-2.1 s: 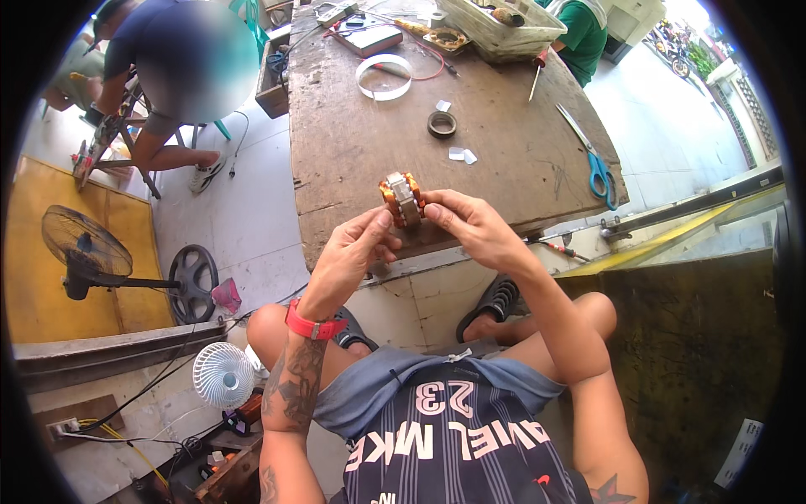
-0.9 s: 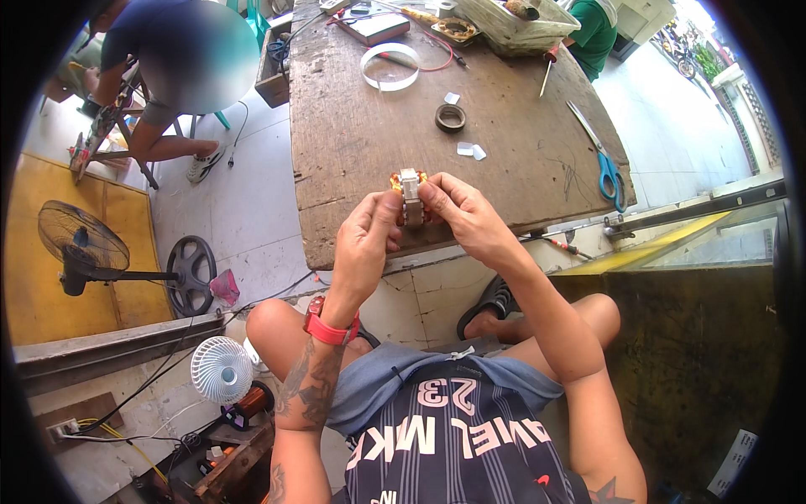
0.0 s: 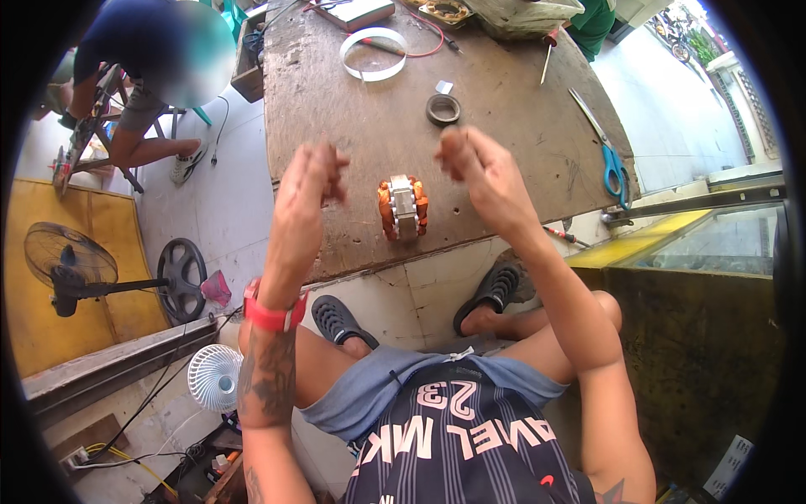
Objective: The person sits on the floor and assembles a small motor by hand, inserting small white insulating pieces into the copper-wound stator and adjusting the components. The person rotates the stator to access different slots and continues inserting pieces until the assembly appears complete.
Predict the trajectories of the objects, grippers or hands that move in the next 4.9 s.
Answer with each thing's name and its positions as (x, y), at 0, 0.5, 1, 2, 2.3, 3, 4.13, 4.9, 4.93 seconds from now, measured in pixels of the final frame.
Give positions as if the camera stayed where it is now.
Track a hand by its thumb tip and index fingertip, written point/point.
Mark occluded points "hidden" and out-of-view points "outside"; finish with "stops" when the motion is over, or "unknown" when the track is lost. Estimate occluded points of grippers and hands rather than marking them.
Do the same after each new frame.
left hand: (316, 137)/(347, 163) (359, 116)/(409, 156) (367, 194)/(378, 208) (409, 238)/(383, 217) (395, 236)/(378, 210) (388, 223)/(395, 218) (317, 114)/(363, 143) (353, 129)/(379, 148) (357, 148)/(380, 165)
right hand: (430, 135)/(433, 157) (456, 109)/(369, 119) (433, 172)/(420, 187) (409, 248)/(413, 204) (409, 243)/(409, 204) (413, 220)/(411, 222) (448, 101)/(400, 114) (425, 133)/(400, 148) (424, 148)/(405, 164)

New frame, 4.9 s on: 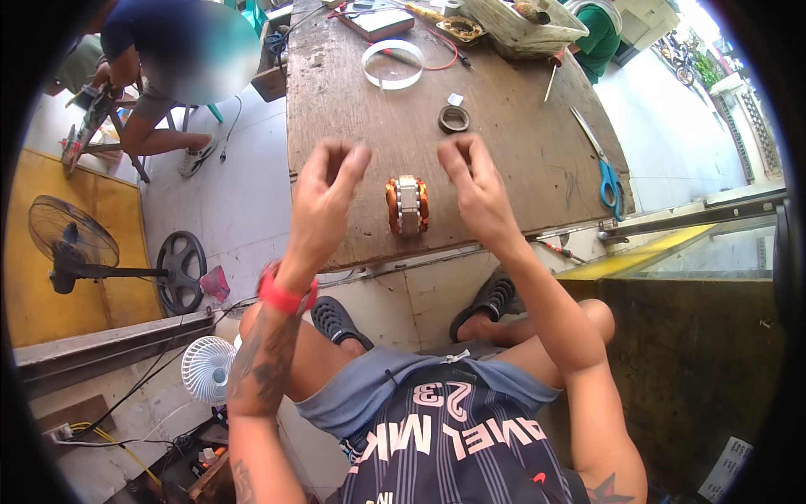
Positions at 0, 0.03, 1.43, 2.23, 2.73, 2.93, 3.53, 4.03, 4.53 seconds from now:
copper-wound motor stator: (407, 205) (407, 205) (403, 192) (405, 195) (405, 194) (406, 196) (408, 200) (411, 198) (397, 189)
left hand: (376, 123)/(396, 143) (378, 140)/(395, 159) (404, 223)/(389, 200) (391, 217)/(396, 201) (395, 177)/(406, 193) (388, 184)/(407, 198) (331, 118)/(380, 139) (365, 105)/(403, 131) (385, 182)/(399, 198)
right hand: (440, 132)/(414, 146) (438, 146)/(417, 162) (415, 232)/(420, 190) (423, 212)/(415, 210) (415, 177)/(409, 202) (420, 178)/(411, 202) (464, 102)/(407, 110) (442, 99)/(374, 115) (402, 205)/(414, 198)

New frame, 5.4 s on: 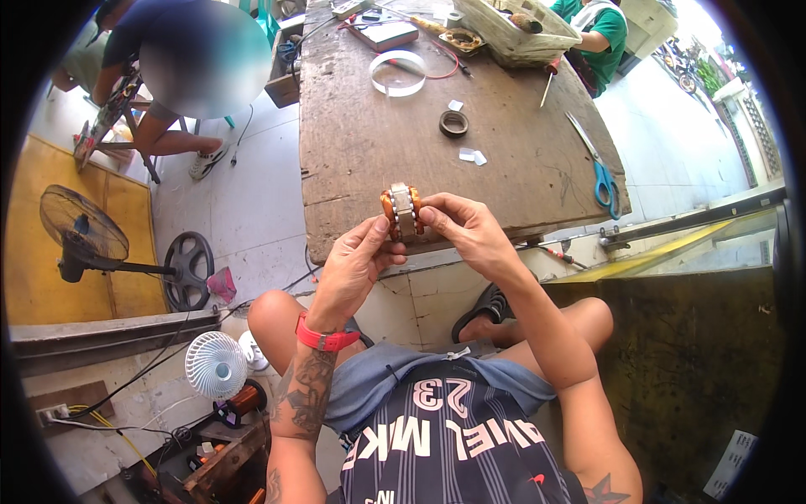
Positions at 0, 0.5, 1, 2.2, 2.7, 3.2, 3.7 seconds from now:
left hand: (376, 220)/(399, 216) (405, 235)/(393, 206) (409, 240)/(386, 172) (371, 191)/(372, 158) (383, 251)/(385, 243) (358, 217)/(353, 206) (328, 249)/(293, 216)
right hand: (423, 212)/(411, 213) (436, 266)/(432, 250) (438, 228)/(432, 209) (469, 225)/(463, 218) (422, 228)/(429, 227) (395, 243)/(394, 173) (393, 230)/(406, 178)

